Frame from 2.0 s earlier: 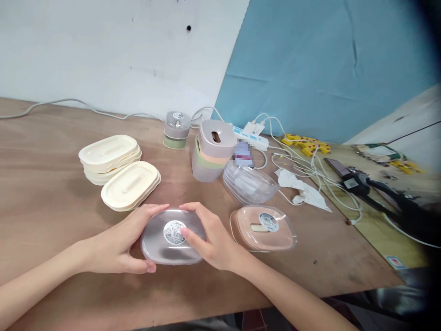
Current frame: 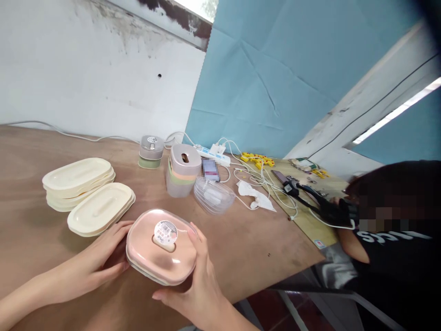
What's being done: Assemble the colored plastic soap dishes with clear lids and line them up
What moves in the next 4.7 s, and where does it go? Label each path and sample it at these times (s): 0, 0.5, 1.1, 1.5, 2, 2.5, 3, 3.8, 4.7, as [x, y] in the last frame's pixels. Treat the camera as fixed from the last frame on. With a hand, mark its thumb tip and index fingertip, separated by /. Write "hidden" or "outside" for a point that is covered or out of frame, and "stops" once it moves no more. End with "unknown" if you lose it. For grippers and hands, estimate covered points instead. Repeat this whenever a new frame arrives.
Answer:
gray soap dish with clear lid: [148, 275] [142, 250] [140, 205] [132, 191] [123, 175] [127, 167] [130, 160] stops
pink soap dish with clear lid: [162, 245] [157, 226] [145, 180] [143, 164] [126, 154] [122, 143] [127, 145] stops
cream soap dish base: [101, 208] [101, 208] [101, 208] [101, 208] [101, 208] [101, 196] [138, 247] [151, 257] [154, 252]
clear lid with sticker: [214, 194] [214, 194] [214, 194] [214, 194] [214, 194] [214, 194] [214, 194] [214, 193] [156, 240]
right hand: [154, 297]/[190, 233] [156, 255]/[181, 224] [138, 206]/[154, 180] [135, 187]/[149, 164] [119, 174]/[135, 151] [113, 157]/[131, 138] [136, 225]/[131, 218] [221, 199]/[220, 200] [174, 243]/[169, 217]

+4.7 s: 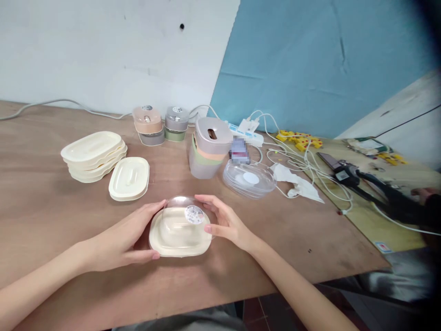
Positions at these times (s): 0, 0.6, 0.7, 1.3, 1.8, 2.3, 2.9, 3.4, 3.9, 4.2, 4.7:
cream soap dish base: [180, 233] [176, 234] [176, 235] [176, 234] [176, 234] [175, 234] [175, 234] [175, 234] [178, 256] [178, 257] [181, 261]
clear lid with sticker: [181, 222] [176, 231] [176, 231] [176, 230] [176, 231] [173, 227] [128, 177] [173, 222] [177, 224] [179, 225] [181, 230]
gray slotted soap dish tray: [213, 134] [213, 134] [213, 134] [213, 134] [213, 134] [213, 134] [205, 158] [173, 228] [176, 231] [178, 231] [181, 234]
left hand: [156, 249]/[166, 202] [157, 252]/[168, 205] [157, 253]/[168, 205] [157, 256]/[167, 206] [157, 253]/[167, 209] [155, 243]/[161, 200] [116, 215]/[101, 164] [150, 254]/[154, 193] [157, 251]/[165, 200] [155, 253]/[166, 201] [154, 261]/[168, 204]
right hand: [202, 227]/[195, 199] [187, 270]/[179, 216] [186, 270]/[179, 216] [185, 266]/[176, 228] [182, 266]/[174, 227] [229, 170]/[239, 148] [211, 190]/[233, 170] [202, 251]/[204, 195] [195, 258]/[197, 196] [200, 257]/[195, 201] [197, 263]/[191, 206]

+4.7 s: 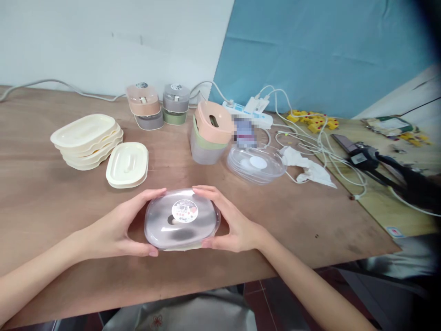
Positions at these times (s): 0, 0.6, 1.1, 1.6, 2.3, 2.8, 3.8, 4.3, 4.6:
clear lid with sticker: [182, 217] [183, 222] [186, 225] [185, 224] [189, 207] [173, 189] [178, 136] stops
gray slotted soap dish tray: [182, 222] [183, 225] [186, 229] [185, 228] [188, 211] [173, 193] [179, 141] stops
cream soap dish base: [127, 165] [127, 165] [127, 165] [127, 165] [127, 165] [121, 163] [120, 164] [177, 217] [183, 222]
left hand: [155, 248]/[167, 191] [159, 249]/[171, 194] [159, 249]/[174, 198] [161, 249]/[172, 198] [147, 200]/[153, 178] [133, 192]/[133, 185] [136, 193]/[134, 186] [153, 235]/[150, 237] [155, 241]/[167, 223]
right hand: [200, 250]/[192, 193] [200, 264]/[190, 202] [203, 266]/[196, 208] [200, 264]/[195, 207] [217, 236]/[202, 230] [183, 230]/[179, 236] [150, 164]/[143, 154] [202, 160]/[199, 144] [211, 141]/[215, 128]

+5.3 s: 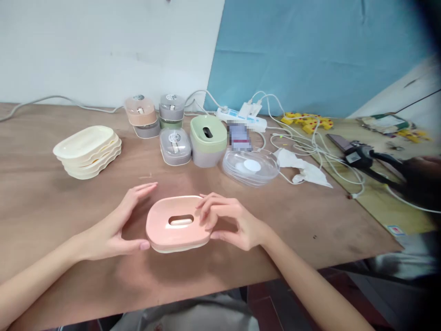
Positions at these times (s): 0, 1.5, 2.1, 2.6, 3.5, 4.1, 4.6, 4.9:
pink slotted soap dish tray: [179, 221] [179, 227] [179, 226] [181, 227] [178, 230] [172, 203] [172, 138] [173, 137]
clear lid with sticker: [250, 165] [245, 166] [243, 164] [181, 221] [179, 226] [172, 199] [171, 134] [172, 131]
left hand: [150, 237]/[157, 187] [154, 244]/[169, 213] [155, 246]/[169, 213] [155, 246]/[158, 194] [153, 242]/[163, 200] [130, 189]/[128, 173] [86, 158]/[80, 158] [79, 155]/[72, 159]
right hand: [208, 236]/[215, 234] [250, 165]/[245, 164] [250, 168]/[249, 162] [180, 201]/[172, 196] [186, 247]/[178, 199] [178, 225]/[169, 212] [166, 154]/[162, 135] [191, 142]/[195, 127]

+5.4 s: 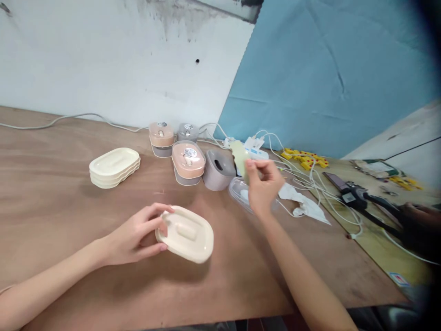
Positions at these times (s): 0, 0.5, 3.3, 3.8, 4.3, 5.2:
cream soap dish base: [185, 234] [181, 267] hidden hidden hidden hidden
green slotted soap dish tray: [240, 158] [190, 244] [185, 244] [185, 244] [185, 244] [185, 238]
clear lid with sticker: [241, 192] [241, 192] [241, 192] [241, 192] [253, 196] hidden
left hand: [163, 238]/[163, 235] [160, 261]/[173, 205] unknown
right hand: [246, 162]/[243, 167] [209, 268]/[205, 262] unknown

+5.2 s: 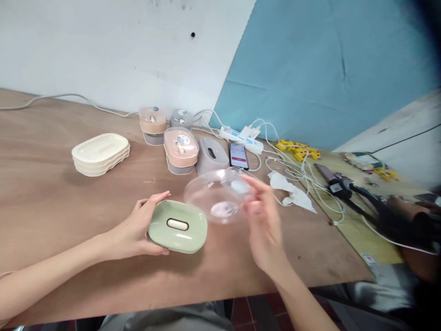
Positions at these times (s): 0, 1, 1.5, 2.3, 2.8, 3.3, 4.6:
green slotted soap dish tray: [177, 226] [172, 212] [174, 213] [172, 207] [167, 211] [161, 203] [161, 203]
clear lid with sticker: hidden [172, 207] [174, 207] [172, 202] [167, 206] [161, 198] [161, 198]
cream soap dish base: [100, 148] [100, 148] [100, 148] [100, 148] [107, 148] [95, 139] [181, 239]
left hand: [169, 248]/[169, 193] [169, 228]/[164, 187] [164, 226]/[165, 184] [158, 222]/[165, 184] [114, 161]/[108, 149] [97, 150]/[84, 146] [157, 251]/[166, 231]

